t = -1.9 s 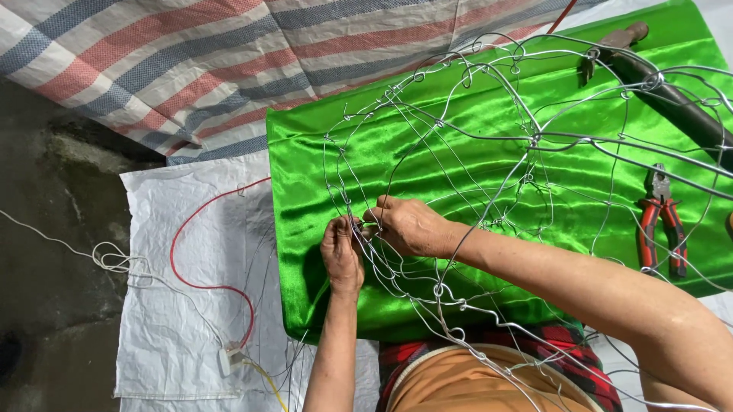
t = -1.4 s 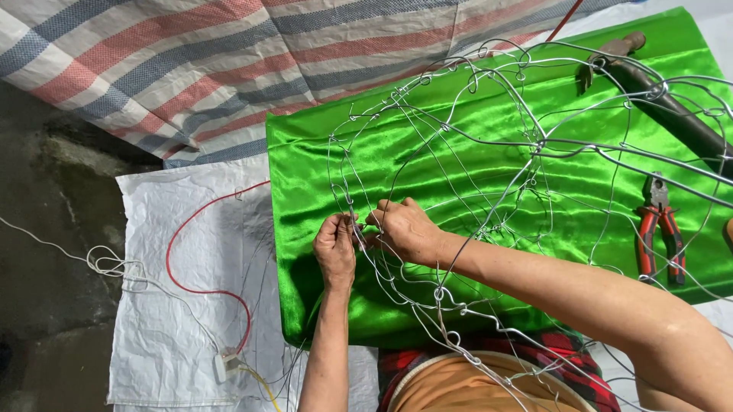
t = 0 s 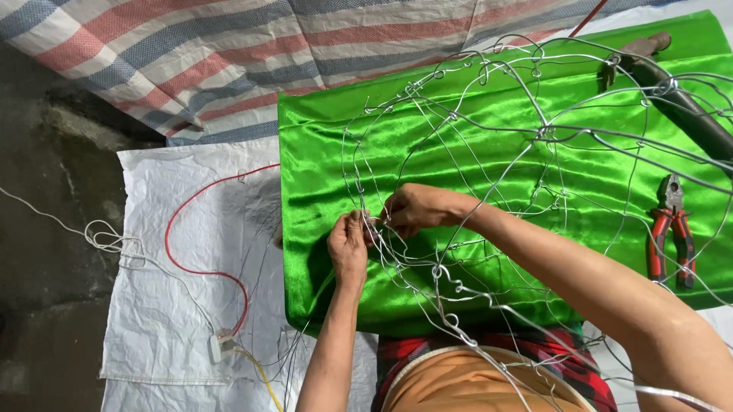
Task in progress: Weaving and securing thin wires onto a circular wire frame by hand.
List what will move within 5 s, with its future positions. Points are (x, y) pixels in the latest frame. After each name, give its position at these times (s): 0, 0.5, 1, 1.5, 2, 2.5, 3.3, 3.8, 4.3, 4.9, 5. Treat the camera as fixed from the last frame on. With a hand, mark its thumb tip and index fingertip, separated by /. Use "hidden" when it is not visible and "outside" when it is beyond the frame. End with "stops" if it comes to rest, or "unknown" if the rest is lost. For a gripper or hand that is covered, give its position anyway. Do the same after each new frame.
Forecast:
circular wire frame: (527, 197) (538, 194) (537, 196) (534, 198) (538, 202) (523, 212) (517, 213) (520, 203) (519, 219) (520, 214) (514, 213)
left hand: (355, 211)/(367, 216) (361, 219)/(371, 216) (362, 222)/(372, 230) (360, 214)/(381, 220) (367, 222)/(372, 238) (361, 233)/(365, 250) (356, 234)/(363, 250) (357, 242)/(360, 228) (350, 232)/(363, 238) (353, 227)/(360, 224) (350, 225)/(360, 224)
right hand: (386, 223)/(386, 227) (385, 223)/(379, 219) (383, 243)/(383, 236) (388, 246)/(383, 236) (391, 251)/(390, 241) (387, 255)/(385, 248) (387, 254)/(383, 245) (388, 247)/(385, 241) (393, 235)/(390, 236) (408, 209)/(406, 216) (402, 211)/(407, 221)

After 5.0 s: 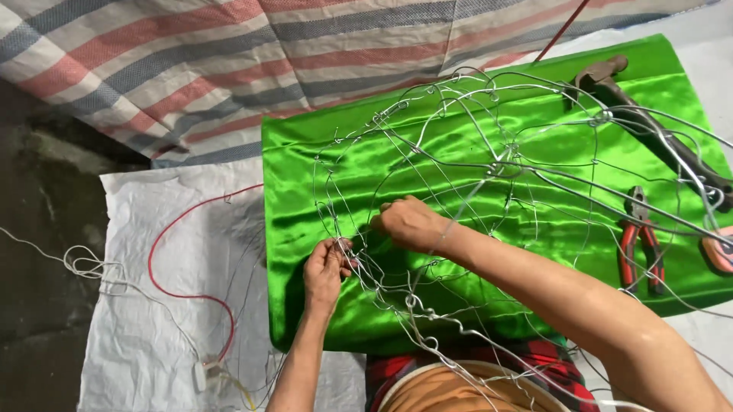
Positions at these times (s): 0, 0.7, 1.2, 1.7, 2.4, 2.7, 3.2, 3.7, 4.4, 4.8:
right hand: (384, 229)/(390, 238) (372, 236)/(373, 227) (360, 245)/(361, 240) (362, 244)/(350, 239) (358, 255)/(352, 254) (358, 254)/(353, 255) (359, 252)/(353, 250) (361, 253)/(353, 250) (364, 256)/(357, 256) (359, 254)/(360, 253)

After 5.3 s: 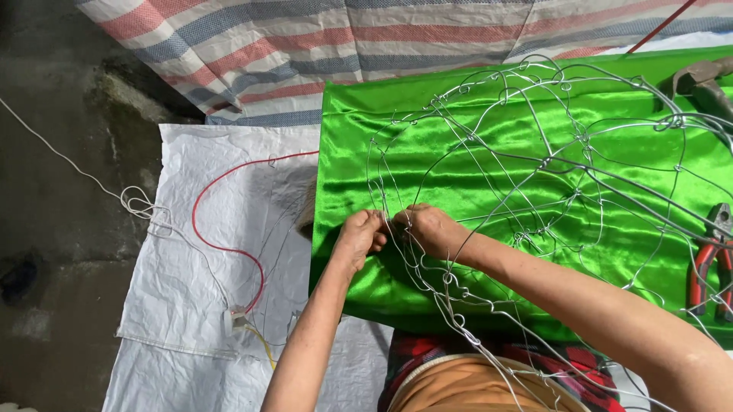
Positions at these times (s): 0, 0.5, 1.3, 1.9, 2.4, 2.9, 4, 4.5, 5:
left hand: (378, 217)/(385, 219) (386, 228)/(389, 235) (388, 227)/(390, 225) (391, 226)/(391, 224) (383, 233)/(388, 228) (387, 234)/(393, 225) (380, 227)/(382, 214) (378, 214)/(386, 214) (377, 211)/(383, 216)
right hand: (400, 235)/(396, 228) (409, 228)/(406, 219) (413, 242)/(409, 239) (408, 238)/(406, 237) (405, 227)/(398, 222) (405, 233)/(404, 227) (402, 226)/(403, 220) stops

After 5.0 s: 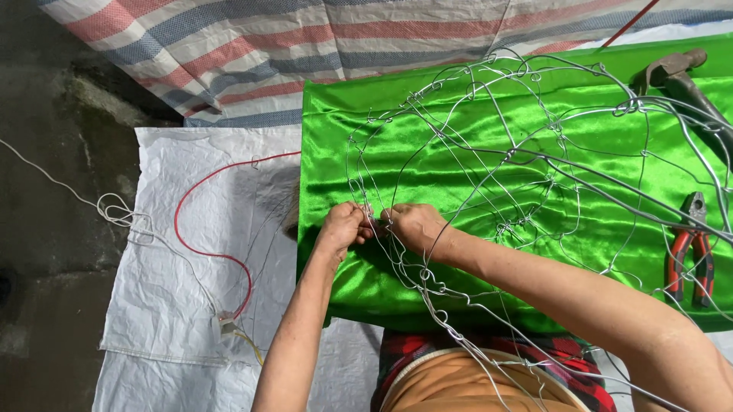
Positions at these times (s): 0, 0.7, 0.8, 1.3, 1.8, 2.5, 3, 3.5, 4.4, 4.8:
circular wire frame: (518, 208) (520, 210) (519, 208) (522, 210) (521, 207) (517, 205) (517, 206) (523, 206) (532, 204) (542, 195)
left hand: (363, 209)/(369, 214) (366, 217)/(371, 211) (368, 224)/(372, 211) (374, 223)/(375, 214) (367, 212)/(369, 215) (368, 210)/(368, 218) (364, 211)/(365, 216) (364, 211)/(366, 211) (367, 220)/(371, 213) (367, 209)/(378, 199)
right hand: (387, 225)/(391, 222) (390, 227)/(392, 221) (389, 225)/(391, 221) (391, 223)/(381, 221) (378, 217)/(379, 221) (385, 215)/(382, 214) (390, 216)/(386, 213) (383, 203)/(386, 207) (388, 211)/(390, 213) (392, 233)/(384, 226)

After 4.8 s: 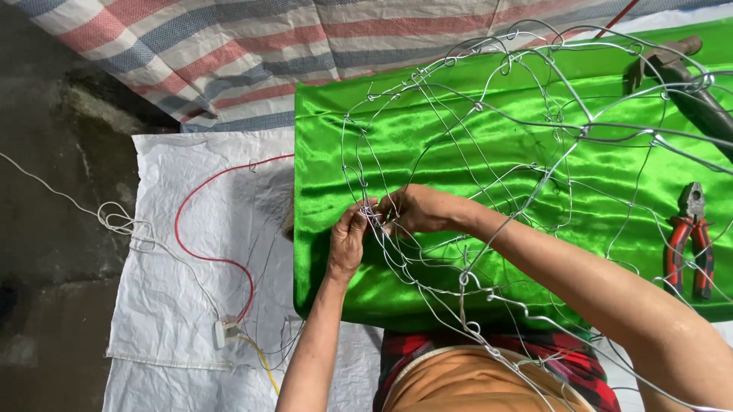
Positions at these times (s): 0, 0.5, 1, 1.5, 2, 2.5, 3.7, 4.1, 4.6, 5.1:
circular wire frame: (536, 192) (538, 194) (517, 205) (508, 202) (513, 198) (498, 185) (485, 178) (490, 173) (494, 168) (415, 165)
left hand: (361, 212)/(373, 200) (359, 212)/(373, 207) (362, 213)/(367, 212) (365, 206)/(357, 206) (360, 215)/(357, 202) (379, 216)/(377, 207) (372, 221)/(379, 233) (372, 220)/(379, 214) (373, 210)/(380, 204) (304, 201)/(311, 194)
right hand: (386, 235)/(378, 229) (381, 234)/(370, 224) (387, 234)/(387, 225) (464, 164)/(452, 164) (474, 172)/(488, 169) (452, 170)/(455, 170) (571, 215)/(559, 215) (557, 191)/(546, 183) (581, 183)/(556, 184) (501, 189)/(490, 187)

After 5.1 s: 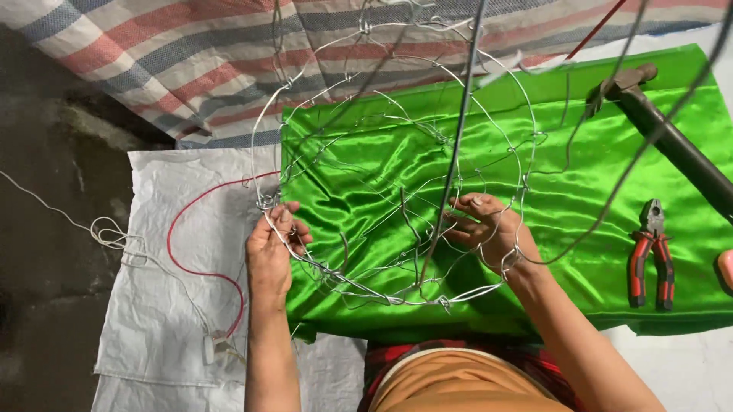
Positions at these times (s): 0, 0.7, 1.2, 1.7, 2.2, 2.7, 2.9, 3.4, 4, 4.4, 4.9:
circular wire frame: (392, 177) (496, 163) (492, 176) (482, 171) (481, 174) (479, 173) (485, 176) (473, 164) (457, 159) (460, 163) (476, 164)
left hand: (286, 212)/(294, 205) (356, 225)/(346, 214) (382, 262)/(382, 254) (460, 216)/(461, 204) (481, 204)/(467, 207) (459, 184)/(452, 189) (477, 220)/(463, 219) (465, 241)/(466, 240) (399, 175)/(402, 195) (393, 167)/(400, 163) (415, 204)/(424, 191)
right hand: (472, 200)/(463, 198) (573, 179)/(560, 188) (571, 184)/(561, 193) (570, 186)/(555, 198) (566, 186)/(551, 199) (566, 186)/(552, 198) (564, 186)/(551, 198) (559, 185)/(547, 193) (556, 183)/(548, 193) (550, 180)/(540, 190) (556, 179)/(546, 190)

